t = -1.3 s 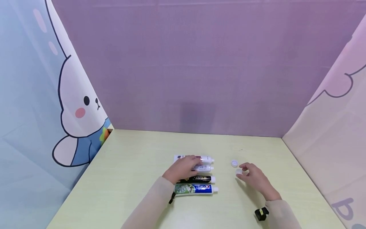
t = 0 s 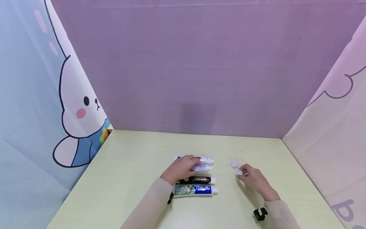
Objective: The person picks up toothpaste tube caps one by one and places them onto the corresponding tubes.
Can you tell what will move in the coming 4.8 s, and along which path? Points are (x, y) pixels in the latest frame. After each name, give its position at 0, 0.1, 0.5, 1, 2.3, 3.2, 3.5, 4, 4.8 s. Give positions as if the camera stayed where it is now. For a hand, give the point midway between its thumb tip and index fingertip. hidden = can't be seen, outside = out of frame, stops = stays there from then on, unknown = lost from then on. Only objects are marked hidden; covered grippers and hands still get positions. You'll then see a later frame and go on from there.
small white cap: (240, 172) (239, 172) (233, 170) (225, 170) (216, 169) stops
right hand: (237, 174) (237, 174) (231, 171) (224, 171) (214, 171) stops

